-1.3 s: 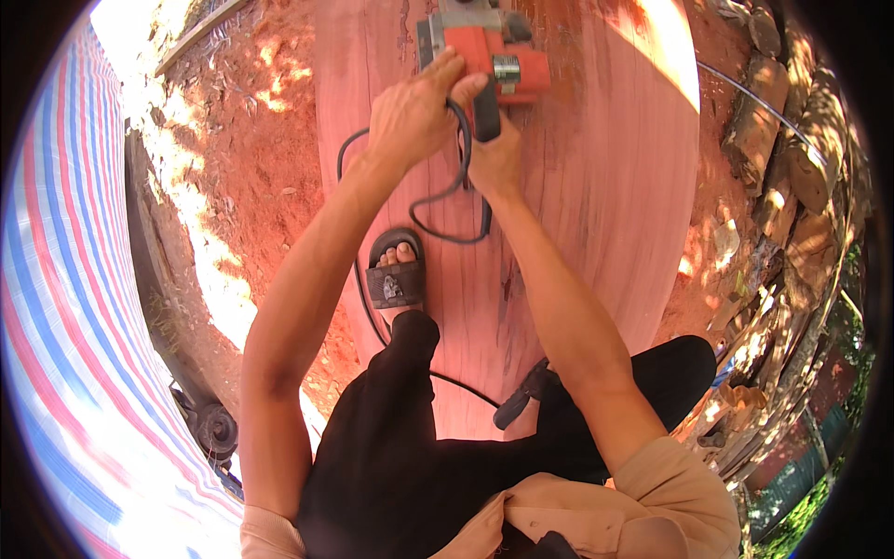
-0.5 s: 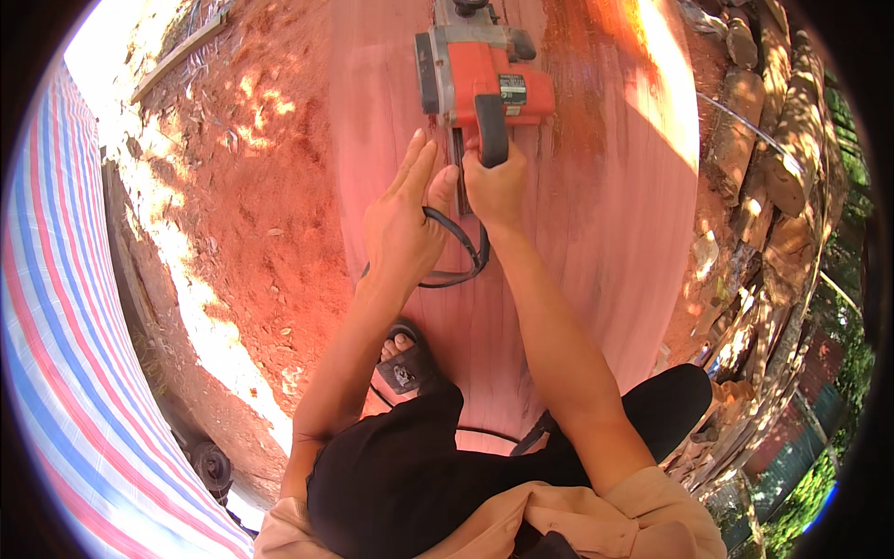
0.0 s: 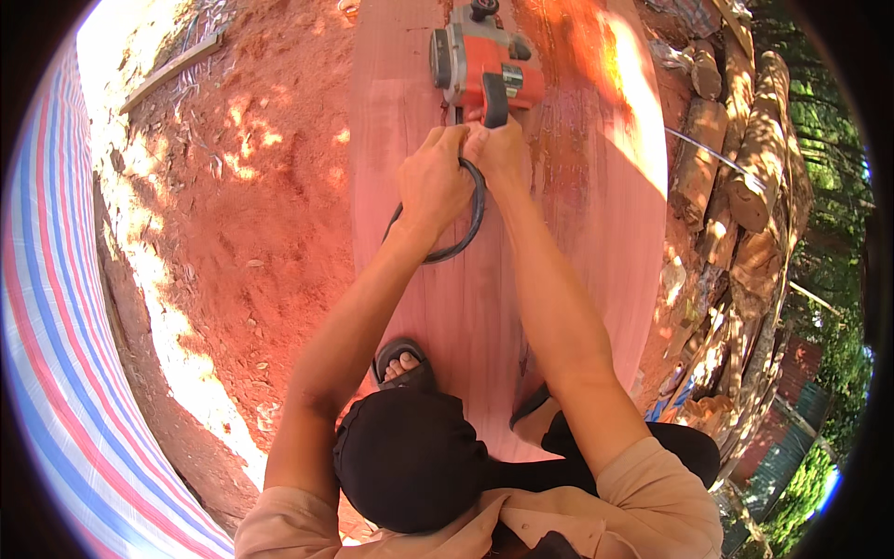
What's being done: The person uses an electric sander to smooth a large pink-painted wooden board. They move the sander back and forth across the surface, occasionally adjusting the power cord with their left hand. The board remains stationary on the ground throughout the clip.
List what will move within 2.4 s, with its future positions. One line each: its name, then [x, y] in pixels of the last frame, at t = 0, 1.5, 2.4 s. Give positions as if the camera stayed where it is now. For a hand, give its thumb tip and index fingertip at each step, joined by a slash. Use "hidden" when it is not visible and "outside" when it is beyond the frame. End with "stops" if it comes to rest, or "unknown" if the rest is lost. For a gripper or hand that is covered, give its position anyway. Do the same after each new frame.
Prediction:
red and grey electric planer (sander): [483, 63] [434, 151] [462, 159]
black power cord: [478, 210] [406, 282] [437, 309]
left hand: [489, 139]/[465, 140] [413, 215]/[390, 228] [457, 210]/[450, 213]
right hand: [475, 119]/[474, 122] [410, 228]/[420, 204] [451, 254]/[436, 211]

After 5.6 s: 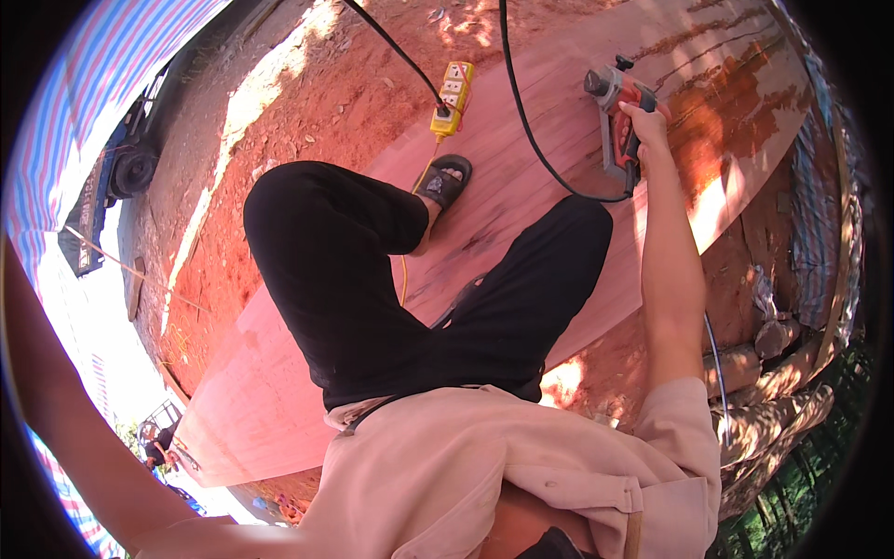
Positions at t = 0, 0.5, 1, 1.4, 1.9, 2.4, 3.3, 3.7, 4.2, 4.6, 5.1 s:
red and grey electric planer (sander): [623, 106] [621, 109] [606, 109] [607, 115] [611, 125] [560, 146] [616, 75] [537, 113] [579, 74] [605, 64] [536, 88]
black power cord: hidden hidden hidden [463, 111] [507, 134] [488, 152] [577, 89] [480, 135] [520, 95] [532, 74] [482, 132]
right hand: [619, 102]/[626, 110] [605, 117]/[611, 120] [579, 122]/[593, 123] [582, 134]/[591, 136] [584, 151]/[591, 154] [515, 175]/[525, 176] [626, 67]/[629, 69] [494, 142]/[503, 142] [538, 95]/[548, 99] [584, 72]/[590, 72] [486, 116]/[495, 122]

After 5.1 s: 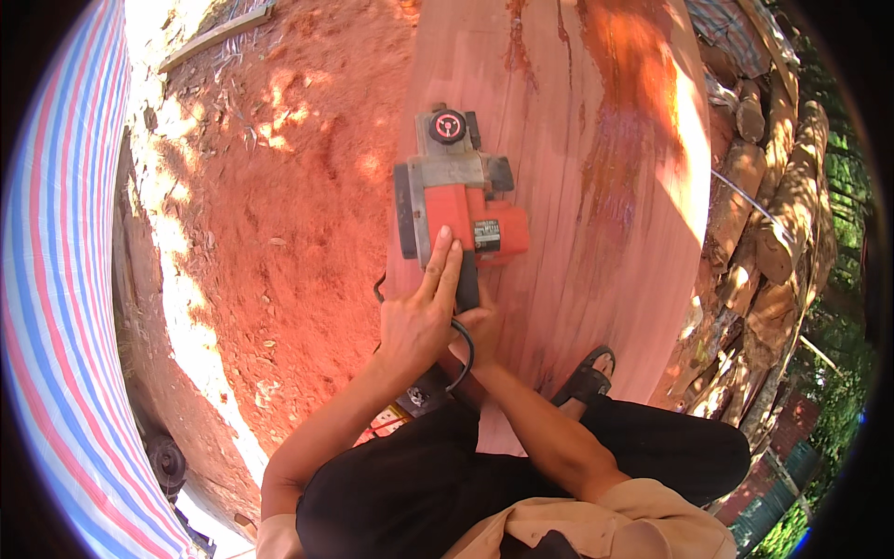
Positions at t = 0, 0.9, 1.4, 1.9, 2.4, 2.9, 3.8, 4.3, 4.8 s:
red and grey electric planer (sander): [454, 207] [507, 151] [523, 156] [530, 80] [504, 309] [534, 166] [522, 221] [564, 47] [575, 48]
black power cord: [468, 349] [462, 291] [516, 278] [526, 130] [482, 422] [507, 283] [510, 351] [543, 143] [565, 139]
left hand: [481, 307]/[452, 242] [485, 259]/[455, 211] [530, 244]/[515, 171] [538, 62]/[524, 36] [491, 387]/[504, 345] [512, 243]/[533, 180] [499, 314]/[520, 245] [555, 107]/[554, 42] [572, 109]/[572, 50]
right hand: [437, 297]/[451, 290] [497, 227]/[505, 217] [497, 235]/[508, 229] [516, 65]/[516, 60] [484, 379]/[492, 371] [510, 239]/[519, 231] [479, 308]/[508, 277] [531, 87]/[546, 94] [552, 100]/[554, 98]

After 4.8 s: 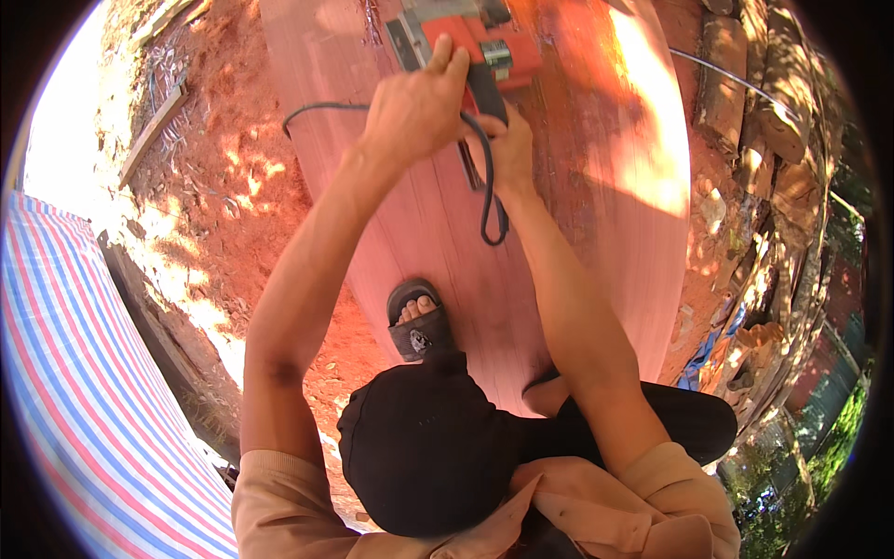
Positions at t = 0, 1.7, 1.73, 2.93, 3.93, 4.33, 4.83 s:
red and grey electric planer (sander): [461, 46] [428, 86] [420, 64] [393, 47] [448, 180] outside [386, 75]
black power cord: [487, 168] [456, 221] [448, 192] [425, 169] [473, 322] [427, 86] [438, 215]
left hand: [485, 127]/[459, 52] [457, 181]/[424, 111] [451, 147]/[411, 79] [427, 127]/[382, 59] [485, 273]/[442, 206] [405, 47]/outside [436, 171]/[390, 106]
right hand: [460, 125]/[463, 114] [439, 176]/[448, 165] [428, 145]/[438, 134] [400, 121]/[406, 115] [461, 253]/[468, 244] [402, 54]/[402, 52] [410, 152]/[411, 143]

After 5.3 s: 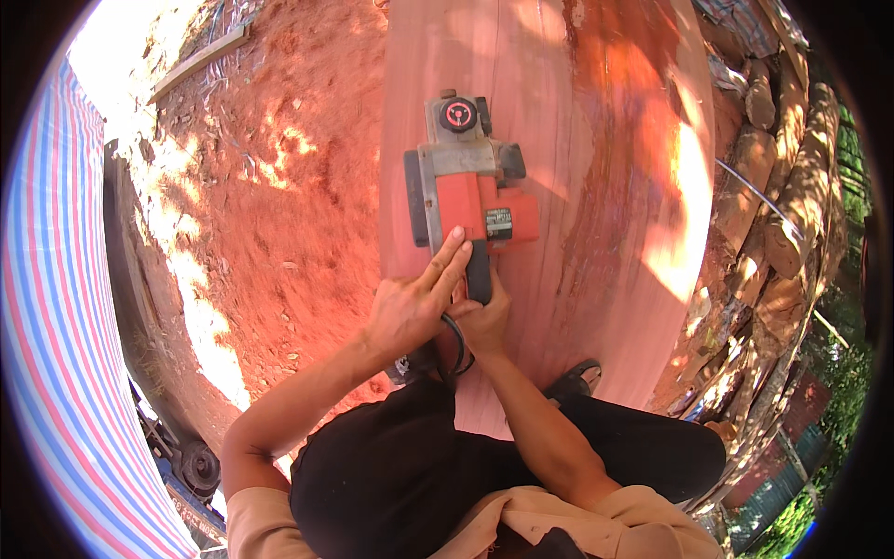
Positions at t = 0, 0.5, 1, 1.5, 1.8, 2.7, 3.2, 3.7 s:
red and grey electric planer (sander): [465, 196] [466, 43] [453, 172] [436, 132] [459, 22] [479, 64] outside [525, 116]
black power cord: [458, 342] [483, 66] [461, 319] [442, 280] [410, 165] [430, 223] [442, 101] [442, 232]
left hand: [465, 299]/[463, 243] [485, 14]/outside [469, 276]/[451, 213] [452, 233]/[431, 170] [393, 111]/[376, 101] [403, 141]/[391, 133] [400, 148]/[392, 147] [401, 145]/[383, 142]
right hand: [455, 279]/[464, 276] [466, 13]/[470, 15] [451, 253]/[457, 244] [438, 210]/[439, 204] [450, 56]/[454, 52] [475, 137]/[480, 131] outside [516, 180]/[519, 179]

